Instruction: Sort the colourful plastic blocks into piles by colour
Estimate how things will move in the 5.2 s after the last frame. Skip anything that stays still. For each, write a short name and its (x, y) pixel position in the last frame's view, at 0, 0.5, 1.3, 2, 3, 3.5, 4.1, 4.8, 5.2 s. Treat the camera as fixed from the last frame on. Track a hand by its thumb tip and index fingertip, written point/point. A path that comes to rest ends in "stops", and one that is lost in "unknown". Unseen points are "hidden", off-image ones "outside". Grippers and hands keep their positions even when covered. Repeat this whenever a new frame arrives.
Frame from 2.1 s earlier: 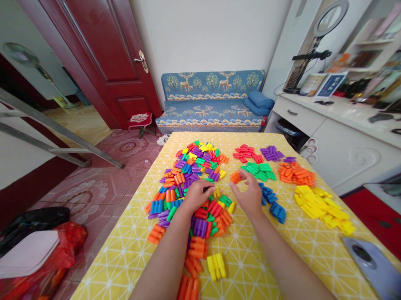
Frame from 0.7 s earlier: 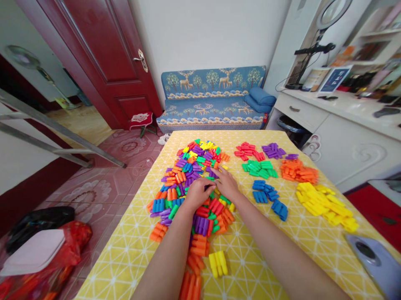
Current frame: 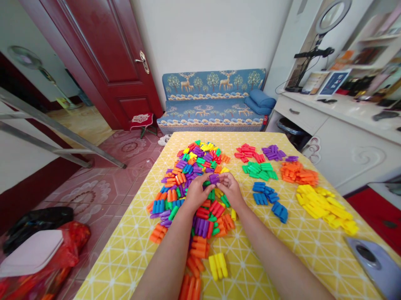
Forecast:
purple block: (214, 178) (220, 178) (225, 179) (221, 181) hidden hidden hidden hidden hidden
green block: hidden hidden hidden hidden (229, 198) (229, 198) (229, 191) (228, 193) (232, 180)
left hand: (214, 186)/(213, 174) (199, 177)/(199, 169) (208, 186)/(208, 183) (205, 187)/(207, 179) (206, 189)/(207, 179) (206, 189)/(207, 179) (206, 188)/(209, 177) (214, 191)/(216, 184) (213, 191)/(215, 186)

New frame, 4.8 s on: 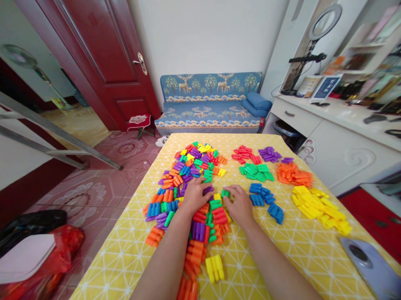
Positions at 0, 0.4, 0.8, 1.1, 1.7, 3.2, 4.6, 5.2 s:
green block: (225, 194) (229, 181) (240, 175) stops
small yellow block: (222, 172) (222, 172) (222, 172) (222, 172) (228, 181) (283, 175) hidden hidden
small yellow block: (217, 197) (217, 197) (217, 197) (217, 197) hidden (203, 178) (210, 187) (208, 182)
green block: (216, 204) (216, 204) (216, 204) (216, 204) (216, 204) (216, 204) (226, 205) (219, 188)
left hand: (212, 192)/(213, 185) (210, 192)/(212, 187) (211, 192)/(212, 186) (211, 190)/(212, 186) (209, 197)/(225, 198) (202, 183)/(204, 177) (209, 184)/(210, 184) (206, 182)/(207, 181)
right hand: (226, 196)/(223, 189) (234, 186)/(228, 183) (231, 187)/(230, 176) (225, 184)/(224, 169) (226, 180)/(225, 180) (281, 180)/(284, 174) (227, 197)/(233, 207) (219, 190)/(220, 184)

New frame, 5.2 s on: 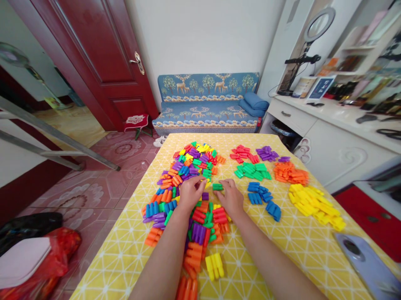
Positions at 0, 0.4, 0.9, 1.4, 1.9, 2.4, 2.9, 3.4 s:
small yellow block: (206, 182) (204, 182) (207, 182) (213, 191) (215, 189) (215, 188) (219, 186) (219, 183)
green block: (217, 187) (225, 179) (240, 170) (239, 170) hidden hidden hidden hidden
left hand: (205, 181)/(206, 180) (204, 181)/(205, 180) (205, 181)/(206, 180) (211, 187)/(212, 179) (164, 160)/(170, 159) (139, 185)/(143, 182) (188, 182)/(187, 174) (200, 179)/(200, 173)
right hand: (217, 189)/(219, 183) (225, 182)/(227, 177) (236, 171)/(238, 168) (211, 194)/(210, 185) (213, 194)/(211, 185) (213, 193)/(212, 185) (215, 188)/(216, 182) (220, 185)/(219, 181)

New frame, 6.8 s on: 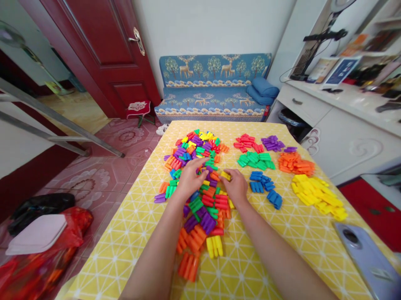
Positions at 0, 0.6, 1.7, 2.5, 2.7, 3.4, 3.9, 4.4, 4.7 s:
small yellow block: (226, 175) (294, 151) (310, 183) hidden hidden hidden hidden hidden hidden
orange block: (214, 176) (214, 176) (214, 176) (214, 176) (215, 175) (218, 179) (229, 174) (228, 178) (241, 149)
left hand: (210, 170)/(213, 160) (206, 176)/(209, 170) (206, 175)/(208, 170) (206, 176)/(209, 170) (206, 176)/(209, 170) (207, 178)/(218, 172) (205, 172)/(206, 154) (212, 182)/(211, 170) (211, 182)/(210, 170)
right hand: (222, 176)/(224, 172) (289, 151)/(295, 150) (311, 187)/(310, 182) (224, 186)/(221, 177) (219, 178)/(218, 172) (221, 183)/(219, 177) (235, 180)/(231, 173) (226, 181)/(225, 174) (240, 154)/(241, 148)

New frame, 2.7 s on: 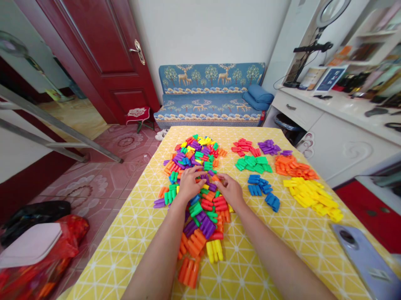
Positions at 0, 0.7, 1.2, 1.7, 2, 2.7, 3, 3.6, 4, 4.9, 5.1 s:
orange block: (214, 178) (216, 182) (228, 178) (226, 182) (239, 153) (266, 145) (300, 160) hidden hidden hidden hidden
wide yellow block: (214, 251) (214, 251) (214, 251) (214, 251) (214, 251) (214, 251) (214, 251) (214, 251) (214, 251) (216, 239) (215, 203)
heap of mixed-colour blocks: (195, 185) (195, 185) (195, 185) (195, 185) (195, 185) (195, 185) (195, 185) (195, 185) (194, 185) (192, 183) (192, 176)
left hand: (205, 179)/(208, 174) (206, 182)/(217, 175) (204, 176)/(204, 158) (211, 186)/(209, 174) (210, 186)/(209, 174) (210, 186)/(209, 173) (210, 186)/(209, 174) (211, 186)/(208, 174) (208, 178)/(207, 172) (217, 272)/(226, 240) (215, 211)/(216, 192)
right hand: (218, 181)/(217, 176) (220, 187)/(218, 181) (233, 183)/(229, 177) (225, 184)/(223, 177) (237, 157)/(239, 152) (264, 148)/(268, 144) (296, 161)/(301, 159) (228, 219)/(227, 195) (207, 205)/(210, 182) (215, 178)/(216, 167) (219, 177)/(219, 168)

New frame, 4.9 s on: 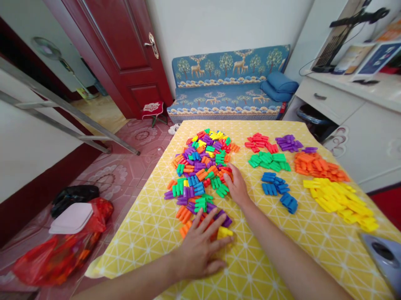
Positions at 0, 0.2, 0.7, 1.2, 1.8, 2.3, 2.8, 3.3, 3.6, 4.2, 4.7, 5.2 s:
green block: hidden hidden hidden hidden hidden (216, 178) (222, 172) (233, 170) (283, 157) hidden hidden hidden
wide yellow block: (225, 233) (225, 198) (231, 172) (230, 172) (228, 176) (224, 183) (230, 189) stops
heap of mixed-colour blocks: (202, 178) (202, 170) (204, 166) stops
bunch of blue blocks: (278, 189) (278, 189) (278, 189) (278, 189) (278, 189) (278, 189) (278, 189) (278, 189) (278, 189) (278, 189) (275, 193) (285, 194)
left hand: (224, 264)/(235, 235) (224, 206)/(227, 188) (206, 170)/(205, 160) (210, 192)/(195, 174) (207, 164)/(206, 154) (209, 165)/(209, 161) (213, 168)/(215, 168) stops
right hand: (225, 174)/(227, 163) (230, 173)/(230, 163) (227, 173)/(231, 162) (226, 174)/(230, 161) (224, 177)/(224, 168) (218, 184)/(216, 175) (225, 177)/(223, 173) (237, 172)/(237, 169) (282, 160)/(287, 157) (288, 172)/(289, 171) (262, 190)/(261, 184) (237, 170)/(232, 160)

